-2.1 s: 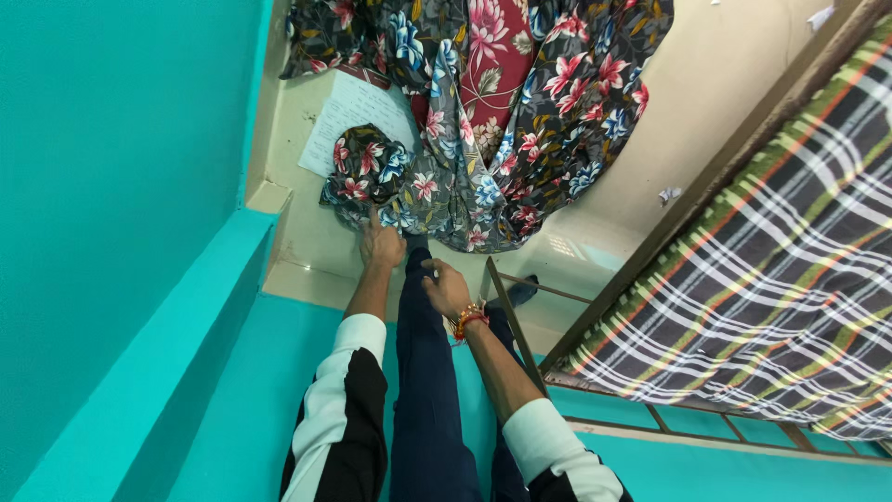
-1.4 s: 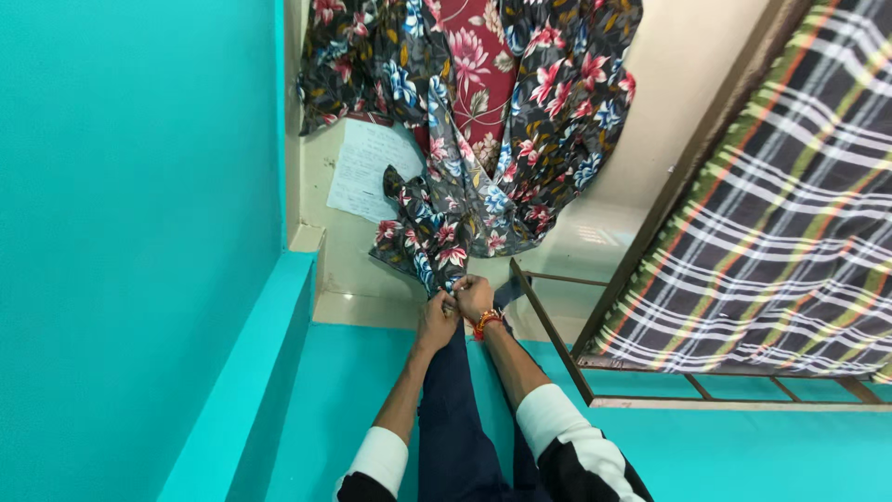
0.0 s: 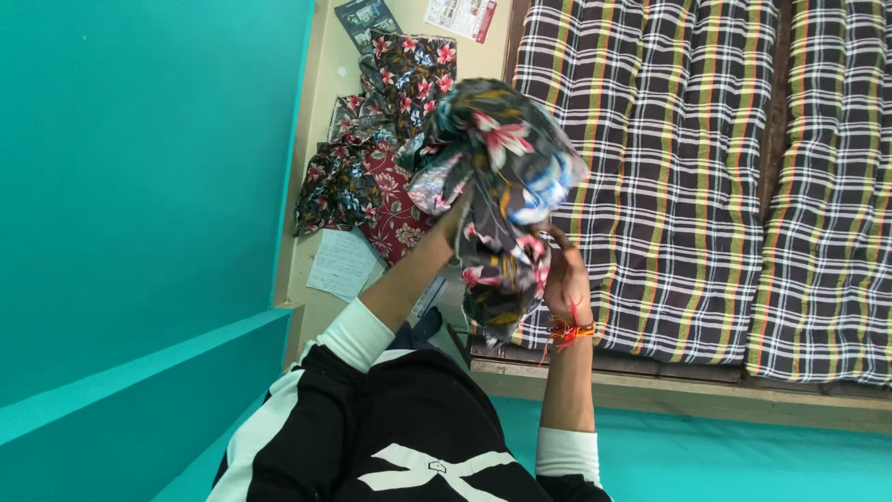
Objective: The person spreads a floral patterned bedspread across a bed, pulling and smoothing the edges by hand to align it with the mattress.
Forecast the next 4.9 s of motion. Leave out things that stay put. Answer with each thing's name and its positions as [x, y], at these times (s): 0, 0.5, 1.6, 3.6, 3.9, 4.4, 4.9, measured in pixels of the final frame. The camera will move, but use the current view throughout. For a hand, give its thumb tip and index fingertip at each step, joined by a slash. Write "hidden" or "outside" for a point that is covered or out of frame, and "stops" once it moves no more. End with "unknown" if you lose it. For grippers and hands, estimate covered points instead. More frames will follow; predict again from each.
dark grey floral bedspread: [488, 174] [451, 204] [363, 44] outside outside outside outside
left hand: [515, 239]/[527, 225] [458, 225]/[477, 236] [329, 73]/[341, 73] outside outside outside outside
right hand: [555, 247]/[540, 222] [492, 251]/[487, 237] [441, 100]/[429, 84] outside outside outside outside

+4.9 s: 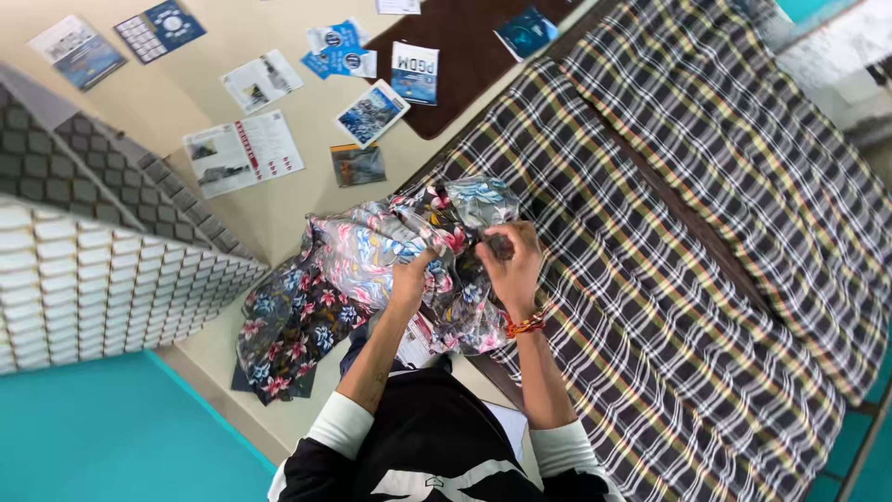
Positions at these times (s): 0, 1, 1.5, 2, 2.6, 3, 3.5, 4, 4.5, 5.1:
dark grey floral bedspread: [390, 272] [412, 310] [398, 318] [356, 367] [410, 365] [425, 236] [446, 260] [429, 331] [512, 293] [417, 369]
left hand: [433, 253]/[437, 254] [426, 297]/[434, 294] [432, 353]/[417, 348] [428, 343]/[421, 310] [391, 323]/[400, 303] unknown
right hand: [480, 244]/[489, 240] [447, 331]/[449, 334] [518, 243]/[515, 244] [525, 335]/[524, 313] [629, 324]/[639, 309] [516, 229]/[513, 223] [598, 192]/[601, 174] [533, 294]/[538, 277] [772, 249]/[748, 236] [563, 293]/[587, 266]

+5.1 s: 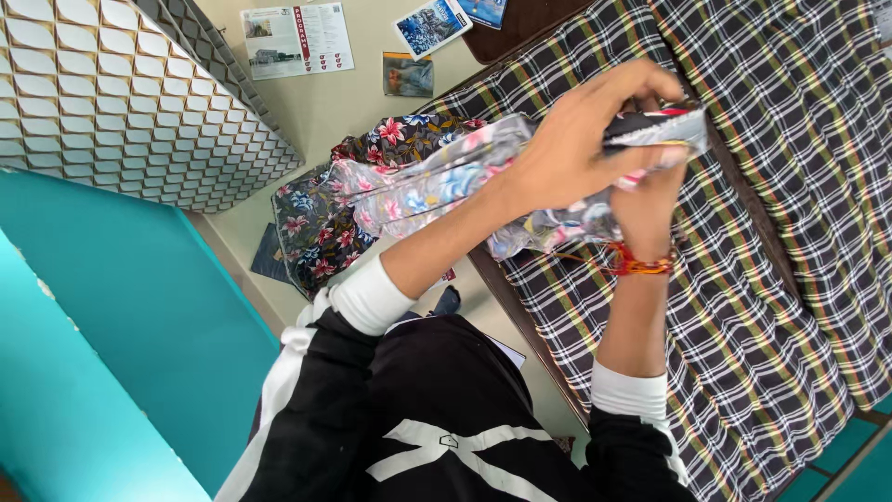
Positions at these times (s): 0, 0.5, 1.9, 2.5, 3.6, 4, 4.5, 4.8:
dark grey floral bedspread: [446, 188] [497, 204] [483, 201] [439, 237] [437, 186] [504, 202] [730, 175] [882, 268]
left hand: [658, 164]/[654, 104] [400, 234]/[403, 214] [249, 49]/[241, 36] [344, 334]/[335, 323] unknown
right hand: [608, 155]/[641, 124] [834, 249]/[865, 223] [756, 221]/[821, 207] [466, 271]/[473, 266] [690, 159]/[724, 150] [531, 225]/[548, 196] outside outside

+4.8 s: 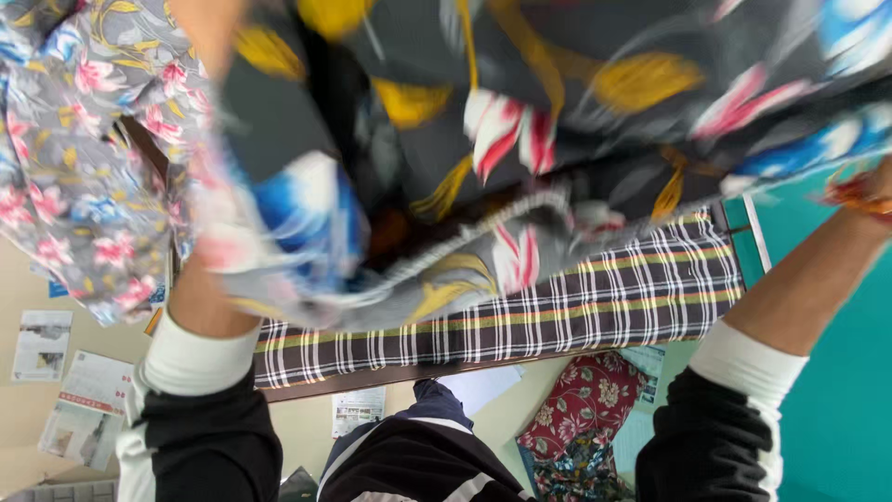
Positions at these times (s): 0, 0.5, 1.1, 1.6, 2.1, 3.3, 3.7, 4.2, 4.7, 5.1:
dark grey floral bedspread: [446, 139] [430, 202] [427, 195] [404, 229] [340, 237] [274, 282] [249, 273] [202, 260] [184, 273] [115, 261]
left hand: [339, 129]/[332, 91] [385, 340]/[384, 315] [309, 301]/[313, 296] [209, 432]/[200, 419] [256, 383]/[244, 364] [170, 432]/[194, 433] [152, 356]/[168, 356] [130, 375]/[133, 376] [82, 357]/[87, 367] [56, 368]/[68, 375]
right hand: [814, 140]/[826, 127] [496, 323]/[495, 320] [463, 291]/[460, 283] [447, 342]/[446, 341] [268, 388]/[270, 352] [221, 457]/[209, 437] [220, 472]/[222, 445] [135, 472]/[167, 427] [25, 383]/[68, 360] [20, 401]/[32, 378]

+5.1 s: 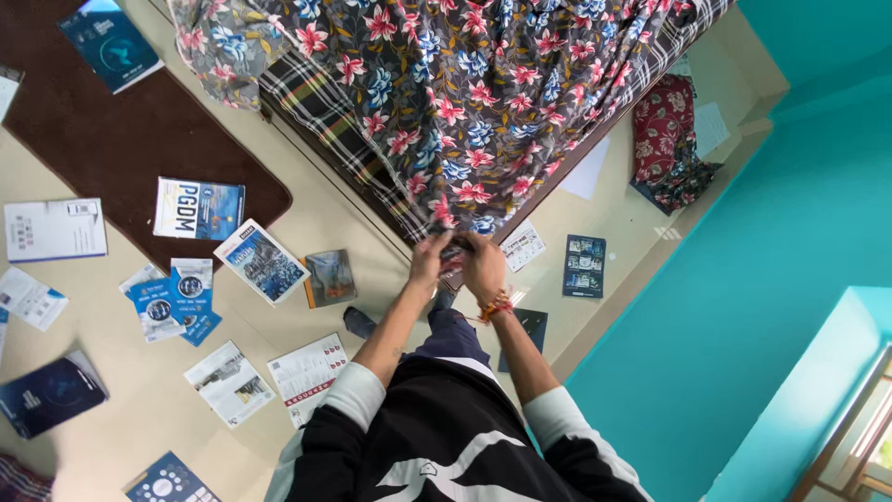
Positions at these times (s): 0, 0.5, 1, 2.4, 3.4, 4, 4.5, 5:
dark grey floral bedspread: [460, 91] [459, 84] [451, 17] outside outside outside outside outside
left hand: [448, 231]/[455, 235] [411, 157]/[409, 174] [423, 195]/[422, 186] outside outside outside outside outside
right hand: [465, 253]/[458, 234] [508, 296]/[507, 286] [348, 122]/[350, 109] [336, 31]/[329, 32] outside outside outside outside

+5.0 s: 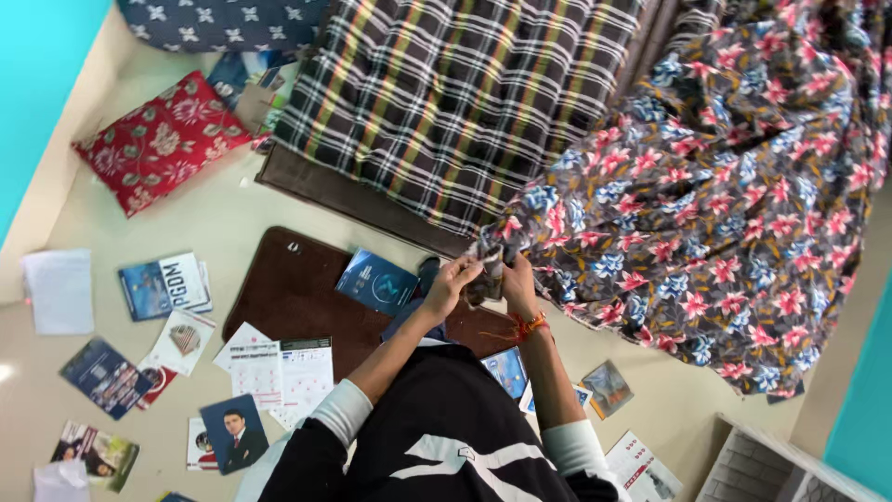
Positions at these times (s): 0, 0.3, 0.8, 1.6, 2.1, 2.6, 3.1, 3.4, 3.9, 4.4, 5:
dark grey floral bedspread: [704, 209] [702, 215] [677, 203] [622, 173] [644, 143] [677, 176] [664, 135] [652, 165] [571, 70] [490, 13] [519, 35]
left hand: [480, 264]/[485, 271] [472, 259]/[481, 275] [496, 229]/[497, 240] [437, 139]/[454, 160] [426, 111]/[433, 100] [487, 164]/[491, 177] outside [382, 67]/[384, 66] [387, 69]/[393, 69] [349, 49]/[356, 54] [401, 38]/[401, 52]
right hand: [495, 256]/[495, 254] [472, 283]/[477, 278] [449, 272]/[460, 261] [407, 218]/[407, 217] [434, 176]/[444, 184] [448, 191]/[442, 208] [464, 193]/[456, 206] [407, 192]/[419, 192] [402, 119]/[411, 117] [341, 49]/[354, 57] [394, 24]/[385, 33]

